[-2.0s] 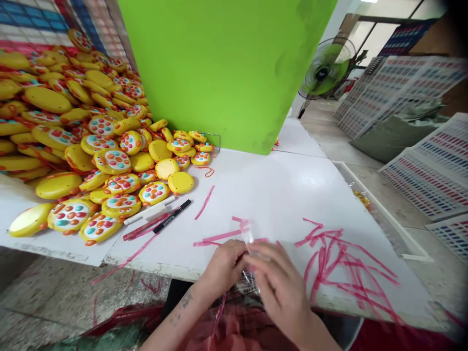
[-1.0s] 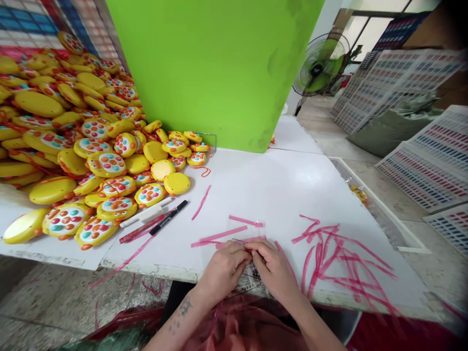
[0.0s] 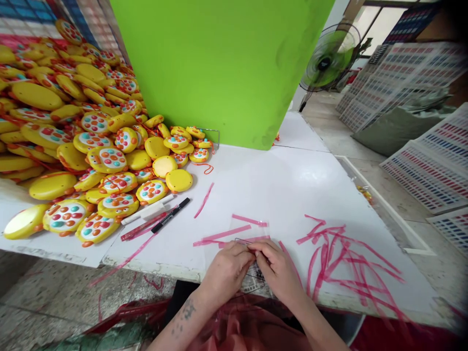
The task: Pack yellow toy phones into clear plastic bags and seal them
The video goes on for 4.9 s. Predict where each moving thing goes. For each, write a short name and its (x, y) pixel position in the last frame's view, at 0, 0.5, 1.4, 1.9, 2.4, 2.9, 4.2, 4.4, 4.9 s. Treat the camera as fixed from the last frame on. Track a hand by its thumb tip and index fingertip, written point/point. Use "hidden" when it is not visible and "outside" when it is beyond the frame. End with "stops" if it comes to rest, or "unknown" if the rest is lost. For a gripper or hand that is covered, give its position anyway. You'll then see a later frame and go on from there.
clear plastic bag with printed label: hidden hidden hidden hidden hidden hidden (254, 326) (236, 309) (236, 302)
left hand: (253, 259)/(258, 263) (250, 263)/(257, 263) (246, 262)/(255, 252) (244, 235)/(239, 219) (259, 217)/(252, 212) (246, 230)/(240, 228) (231, 330)/(240, 298) (230, 307)/(233, 279) (242, 296)/(238, 292)
right hand: (259, 252)/(248, 248) (260, 252)/(248, 248) (259, 254)/(248, 249) (261, 252)/(249, 245) (259, 253)/(250, 249) (260, 253)/(250, 250) (260, 259)/(248, 239) stops

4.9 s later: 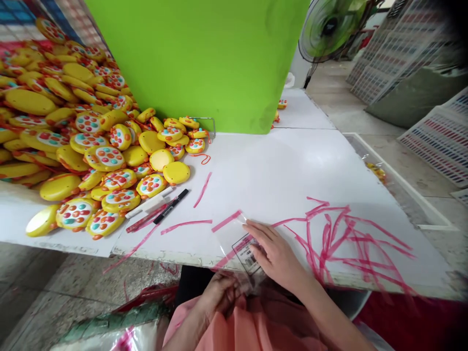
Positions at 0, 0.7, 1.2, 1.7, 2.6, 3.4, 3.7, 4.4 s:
yellow toy phone: (176, 173) (176, 173) (176, 173) (176, 173) (176, 173) (176, 173) (174, 172) (233, 195)
clear plastic bag with printed label: (238, 283) (226, 247) (240, 250) (237, 258) (223, 248) (229, 238) stops
clear plastic bag with printed label: (245, 252) (251, 253) (246, 251) (243, 255) (230, 250) hidden hidden hidden
left hand: (243, 277)/(240, 274) (219, 247)/(217, 233) (207, 278)/(206, 279) (220, 270)/(236, 266) (216, 252)/(213, 257) (225, 219)/(226, 214) stops
right hand: (257, 245)/(242, 226) (260, 239)/(250, 226) (261, 237)/(248, 224) (260, 241)/(244, 226) (245, 238)/(235, 223) (199, 192)/(189, 180) (169, 179)/(165, 157) (231, 191)/(232, 180)

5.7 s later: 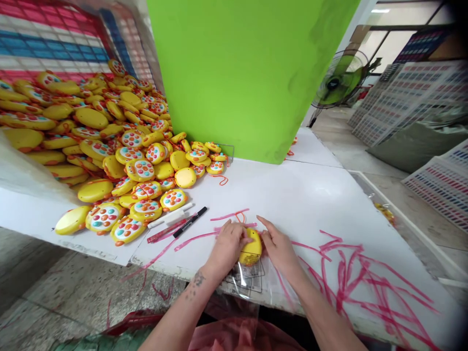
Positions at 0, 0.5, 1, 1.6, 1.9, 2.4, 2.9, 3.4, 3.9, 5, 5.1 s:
yellow toy phone: (249, 248) (246, 271) (247, 270) (247, 268) (248, 268) (249, 265) (252, 262) (250, 264) (245, 261) (379, 229) (394, 225)
clear plastic bag with printed label: (249, 268) (247, 269) (247, 267) (246, 268) (247, 267) (248, 261) (251, 262) (249, 264) (247, 261) (380, 229) (394, 225)
pink adhesive backing strip: hidden (242, 231) (234, 232) (227, 233) (258, 239) (293, 230) (293, 226) (293, 223) (293, 219) hidden hidden
left hand: (249, 239)/(248, 237) (248, 235)/(247, 231) (233, 237)/(234, 240) (233, 239)/(237, 238) (232, 238)/(238, 235) (234, 240)/(238, 234) (233, 239)/(240, 235) (234, 238)/(235, 233) (230, 234)/(230, 227) stops
right hand: (265, 232)/(257, 218) (264, 227)/(260, 214) (252, 233)/(242, 229) (234, 232)/(224, 228) (266, 219)/(260, 218) (296, 230)/(291, 230) (270, 239)/(266, 238) (266, 236)/(262, 232) (300, 221)/(297, 217) unknown

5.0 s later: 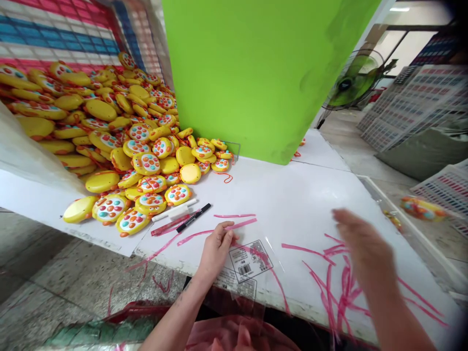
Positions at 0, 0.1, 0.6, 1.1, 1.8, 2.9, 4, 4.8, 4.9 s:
yellow toy phone: (393, 235) (410, 232) hidden hidden hidden hidden hidden hidden hidden
yellow toy phone: (178, 195) (178, 195) (178, 195) (178, 195) (178, 195) (178, 195) (224, 181) (298, 242) (299, 244)
clear plastic bag with printed label: (393, 235) (410, 232) hidden hidden hidden hidden hidden hidden hidden
clear plastic bag with printed label: (251, 260) (251, 260) (248, 264) (248, 265) (250, 258) (250, 265) (254, 264) (246, 266) (246, 271)
left hand: (233, 231)/(234, 224) (231, 229)/(233, 224) (245, 241)/(248, 232) (245, 254)/(251, 238) (247, 247)/(255, 249) (241, 244)/(236, 243) (239, 244)/(237, 234) (238, 238)/(237, 236) (238, 237)/(237, 237)

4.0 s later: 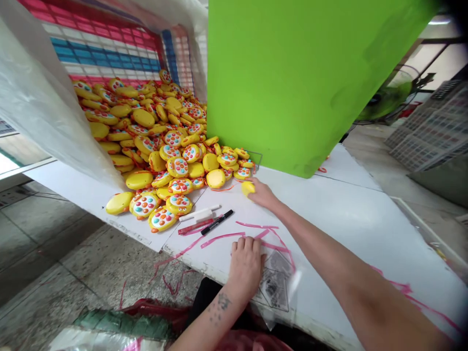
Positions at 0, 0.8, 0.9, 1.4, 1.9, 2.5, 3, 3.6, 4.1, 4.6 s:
yellow toy phone: (249, 189) (332, 261) (332, 263) (323, 269) (302, 252) (295, 245) (277, 257) (275, 260) (277, 265) (281, 319)
clear plastic bag with printed label: (278, 278) (268, 278) (269, 284) (277, 290) (277, 289) (275, 290) (279, 298) (279, 298) (282, 301) (286, 309)
left hand: (262, 255)/(260, 244) (261, 248)/(259, 246) (261, 247)/(259, 247) (276, 260)/(276, 242) (272, 258)/(273, 242) (283, 265)/(286, 265) (281, 261)/(279, 262) (280, 261)/(278, 259) (284, 268)/(282, 267) (286, 270)/(285, 272)
right hand: (250, 196)/(246, 182) (336, 270)/(335, 245) (336, 272)/(336, 247) (334, 272)/(326, 247) (308, 258)/(303, 240) (300, 247)/(297, 227) (269, 233)/(256, 231) (296, 258)/(298, 276) (298, 269)/(287, 252) (302, 260)/(296, 243)

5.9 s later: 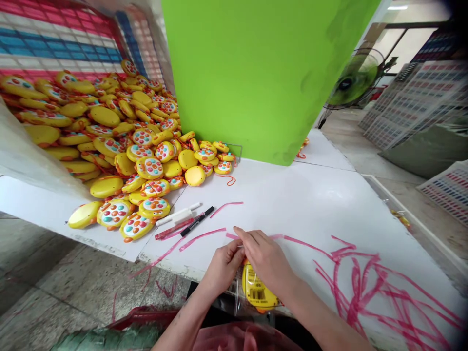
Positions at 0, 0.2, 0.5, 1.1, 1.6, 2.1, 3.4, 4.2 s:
yellow toy phone: (260, 287) (260, 287) (262, 288) (263, 289) (263, 288) (264, 280) (270, 281) (447, 188)
clear plastic bag with printed label: (261, 283) (261, 283) (263, 284) (264, 285) (263, 283) (264, 275) (270, 281) (447, 188)
clear plastic bag with printed label: hidden hidden hidden hidden hidden (243, 285) (243, 285) (250, 278)
pink adhesive backing strip: (273, 237) (274, 237) (277, 238) (279, 239) (249, 246) (343, 242) hidden hidden
left hand: (247, 248)/(255, 247) (248, 250)/(256, 249) (249, 251)/(257, 245) (249, 251)/(256, 248) (249, 252)/(256, 246) (247, 248)/(251, 244) (246, 256)/(253, 267) (248, 250)/(249, 264)
right hand: (248, 245)/(233, 230) (249, 243)/(235, 232) (253, 244)/(241, 232) (251, 248)/(237, 236) (255, 237)/(249, 238) (353, 231)/(348, 224) (295, 245)/(285, 245) (308, 236)/(301, 231)

